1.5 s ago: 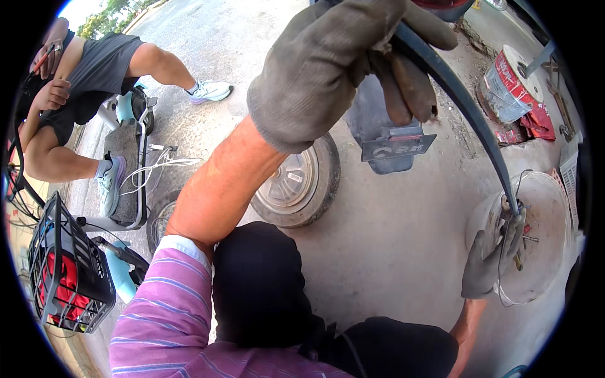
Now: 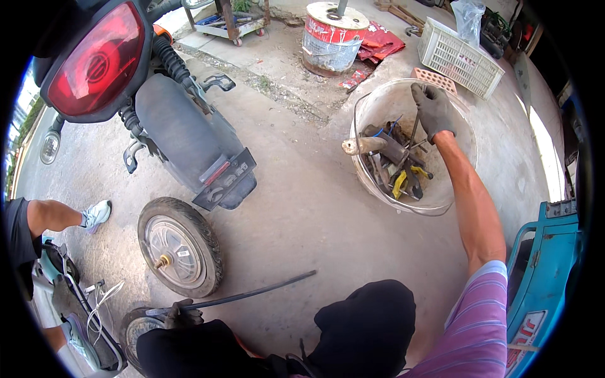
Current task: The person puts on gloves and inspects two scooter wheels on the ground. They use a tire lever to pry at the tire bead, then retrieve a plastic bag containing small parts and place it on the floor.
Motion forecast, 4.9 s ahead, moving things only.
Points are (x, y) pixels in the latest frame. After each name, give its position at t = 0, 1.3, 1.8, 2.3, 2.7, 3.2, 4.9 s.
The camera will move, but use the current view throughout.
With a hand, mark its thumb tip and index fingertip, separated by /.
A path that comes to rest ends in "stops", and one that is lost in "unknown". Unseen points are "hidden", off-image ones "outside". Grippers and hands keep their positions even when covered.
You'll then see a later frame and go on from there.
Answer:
long dark metal tire lever: (236, 297) (212, 300) (222, 296) (220, 294) (231, 290) (214, 298) (231, 292)
scooter wheel with dark ribbed hub and cable: (144, 335) (144, 335) (144, 335) (144, 335) (144, 335) (158, 348) (127, 312)
left hand: (173, 303)/(189, 303) (207, 326)/(211, 319) (173, 282)/(163, 274) (197, 325)/(200, 317) (214, 345)/(218, 337) outside (101, 311)/(99, 309)
right hand: (413, 88)/(419, 96) (228, 289)/(247, 287) (246, 285)/(262, 281) (248, 287)/(263, 283) (244, 282)/(255, 277) (251, 284)/(262, 281) (255, 274)/(268, 273)

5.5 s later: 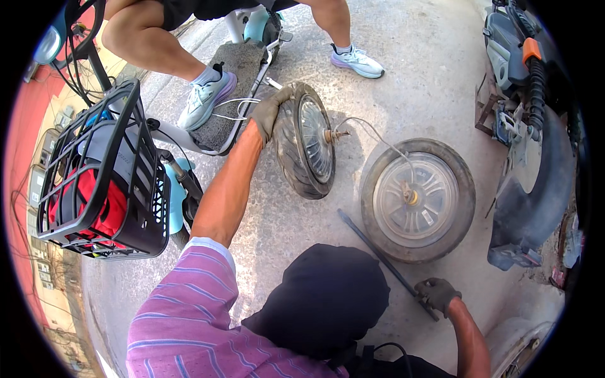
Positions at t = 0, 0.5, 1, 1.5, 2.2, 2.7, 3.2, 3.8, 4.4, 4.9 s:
scooter wheel with dark ribbed hub and cable: (305, 141) (297, 134) (293, 139) (292, 137) (294, 143) (300, 148) (307, 147) (297, 149) (306, 162) (306, 160)
scooter wheel with silver hub and brake drum: (418, 200) (418, 200) (418, 200) (418, 200) (416, 197) (427, 180) (420, 132) (392, 107) (381, 102) (342, 109)
red-handled screwdriver: hidden hidden hidden hidden (443, 301) (458, 263) (441, 159) hidden hidden (377, 102)
left hand: (288, 89)/(300, 94) (286, 97)/(264, 90) (280, 108)/(261, 92) (280, 99)/(258, 94) (282, 111)/(260, 101) (288, 133)/(264, 110) (293, 159)/(273, 125) (277, 194)/(260, 152) (278, 203)/(279, 159) (276, 191)/(282, 147)
right hand: (418, 288)/(418, 290) (419, 286)/(419, 289) (414, 282)/(414, 286) (420, 279)/(419, 282) (429, 255)/(432, 258) (456, 203)/(462, 209) (455, 107)/(456, 103) (393, 55)/(406, 56) (366, 49)/(377, 49) (307, 109)/(329, 101)

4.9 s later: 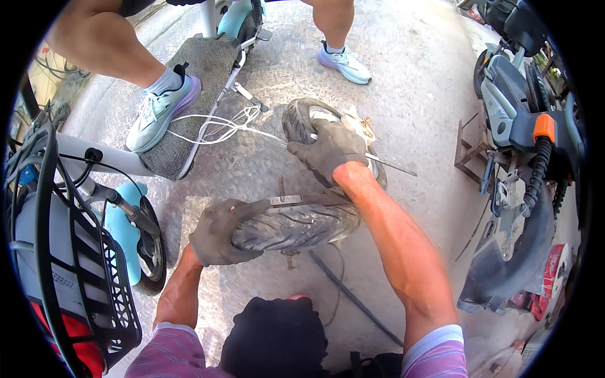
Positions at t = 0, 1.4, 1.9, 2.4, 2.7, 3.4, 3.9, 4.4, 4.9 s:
scooter wheel with dark ribbed hub and cable: (295, 227) (384, 288) (422, 280) (419, 274) (417, 274) (406, 256) (412, 270) stops
scooter wheel with silver hub and brake drum: (331, 146) (341, 166) stops
red-handled screwdriver: (388, 164) (468, 323) (475, 328) (481, 332) (474, 341) (425, 333) (398, 325) stops
left hand: (253, 253)/(262, 203) (350, 293)/(378, 259) (406, 280)/(431, 245) (410, 267)/(420, 234) (406, 266)/(417, 226) (390, 240)/(390, 200) (408, 283)/(413, 243) (410, 282)/(419, 244) (409, 279)/(419, 242)
right hand: (295, 148)/(319, 136) (398, 307)/(425, 278) (430, 300)/(458, 275) (433, 287)/(460, 267) (434, 290)/(459, 264) (406, 290)/(410, 286) (426, 274)/(408, 282) (428, 276)/(415, 281) (423, 270)/(409, 276)

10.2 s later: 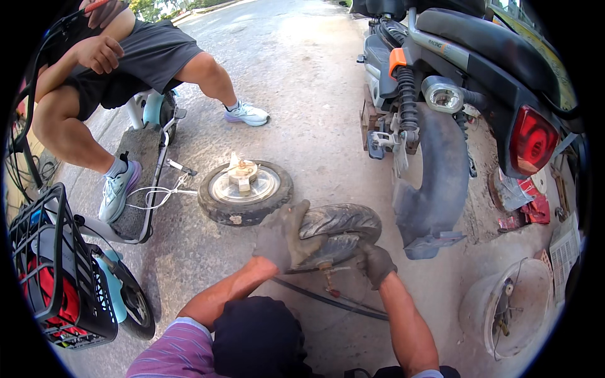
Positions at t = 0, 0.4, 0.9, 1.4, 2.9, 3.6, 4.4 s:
scooter wheel with dark ribbed hub and cable: (331, 236) (332, 237) (330, 236) (328, 236) (329, 238) (328, 238) (307, 225)
left hand: (320, 239)/(303, 202) (321, 240)/(304, 202) (320, 238)/(303, 201) (316, 235)/(303, 201) (318, 235)/(302, 201) (314, 234)/(298, 201) (276, 191)/(264, 171)
right hand: (362, 240)/(354, 251) (359, 242)/(356, 248) (363, 239)/(355, 251) (363, 238)/(356, 252) (357, 241)/(351, 253) (357, 254)/(357, 266) (379, 295)/(380, 291)

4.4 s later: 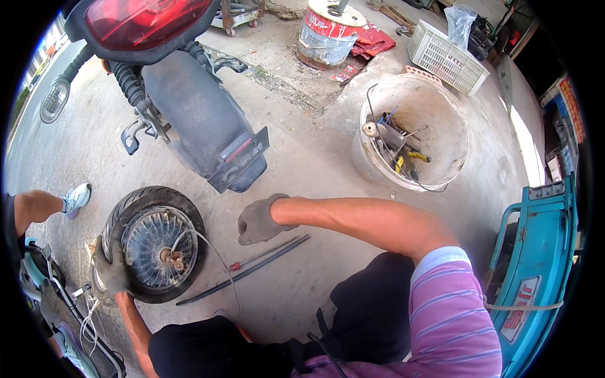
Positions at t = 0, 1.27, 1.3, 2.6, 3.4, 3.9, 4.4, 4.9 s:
scooter wheel with dark ribbed hub and cable: (156, 244) (144, 212) stops
white plastic bucket of tools: (412, 134) (404, 146) (406, 139) (391, 161) (387, 125) (376, 125) stops
clear plastic bag of parts: (459, 25) (459, 25) (459, 25) (459, 25) (459, 25) (459, 25) (463, 21) (509, 30)
left hand: (114, 245)/(98, 239) (372, 105)/(357, 87) (375, 106)/(359, 90) (359, 122)/(352, 117) (357, 80)/(349, 82) (356, 63)/(348, 64) (354, 66)/(345, 69) (355, 67)/(345, 71)
right hand: (247, 242)/(253, 234) (448, 124)/(449, 120) (446, 124)/(447, 121) (442, 149)/(440, 144) (436, 105)/(434, 105) (453, 45)/(464, 48) (479, 29)/(472, 27) (533, 41)/(531, 36)

